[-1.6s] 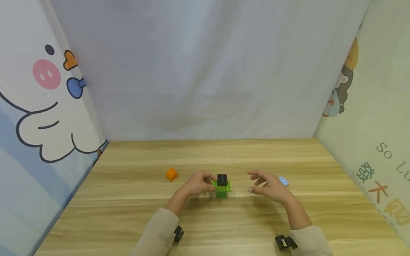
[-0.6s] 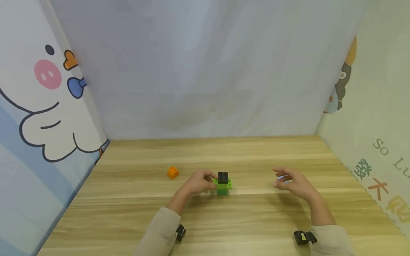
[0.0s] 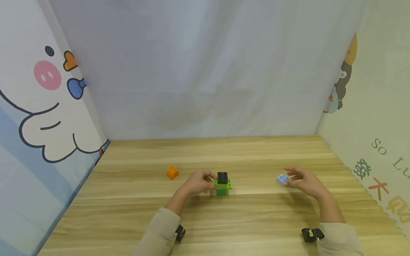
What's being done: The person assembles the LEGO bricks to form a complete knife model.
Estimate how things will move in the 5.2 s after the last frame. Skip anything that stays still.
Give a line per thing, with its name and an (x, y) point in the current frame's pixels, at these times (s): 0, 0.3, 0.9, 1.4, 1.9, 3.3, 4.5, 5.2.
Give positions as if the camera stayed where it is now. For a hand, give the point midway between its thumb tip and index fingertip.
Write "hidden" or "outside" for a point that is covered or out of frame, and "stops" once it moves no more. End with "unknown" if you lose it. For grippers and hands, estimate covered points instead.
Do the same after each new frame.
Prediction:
light blue LEGO brick: (283, 179) (283, 179) (282, 179) (281, 180) (282, 181) (271, 174) (241, 172) (231, 173)
right hand: (276, 172) (277, 173) (276, 176) (276, 179) (276, 180) (266, 173) (239, 170) (229, 170)

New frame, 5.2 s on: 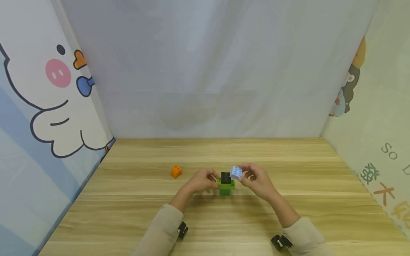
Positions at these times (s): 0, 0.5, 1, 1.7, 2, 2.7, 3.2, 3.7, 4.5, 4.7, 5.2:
light blue LEGO brick: (236, 173) (230, 172) (227, 173) stops
right hand: (234, 170) (229, 170) (226, 170) (226, 171) (225, 172) (225, 172) (227, 171) (227, 178) (227, 182) stops

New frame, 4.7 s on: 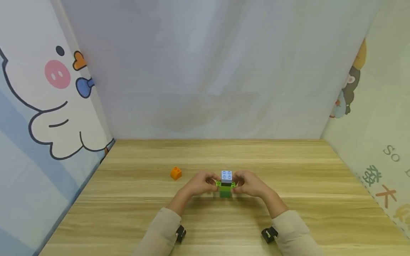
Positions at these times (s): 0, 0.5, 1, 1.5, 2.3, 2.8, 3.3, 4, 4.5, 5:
orange LEGO brick: (176, 173) (176, 173) (176, 173) (176, 173) (176, 173) (176, 173) (176, 172) (177, 172) (177, 170) (184, 170)
left hand: (217, 182) (214, 181) (207, 181) (199, 177) (185, 170) (178, 168) (175, 170) (175, 172) (176, 168) (182, 169)

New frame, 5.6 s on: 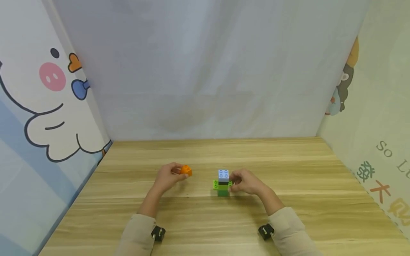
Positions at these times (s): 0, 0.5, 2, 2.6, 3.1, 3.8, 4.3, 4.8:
orange LEGO brick: (186, 171) (193, 170) (213, 167) (219, 166) (224, 168) stops
left hand: (185, 169) (191, 168) (210, 166) (215, 163) (219, 165) (219, 168) stops

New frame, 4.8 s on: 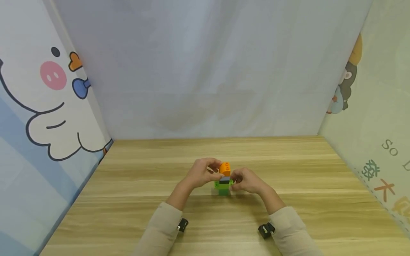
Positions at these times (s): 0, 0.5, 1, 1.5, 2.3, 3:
light blue LEGO brick: (225, 178) (224, 178) (224, 172) (224, 168) (222, 161) (221, 166)
orange LEGO brick: (225, 169) (224, 169) (224, 162) (223, 159) (222, 154) (221, 159)
green and black LEGO assembly: (224, 186) (224, 186) (223, 183) (222, 181) (223, 177) (223, 181)
left hand: (220, 168) (220, 167) (218, 161) (218, 159) (216, 157) (215, 162)
right hand: (226, 182) (226, 181) (224, 176) stops

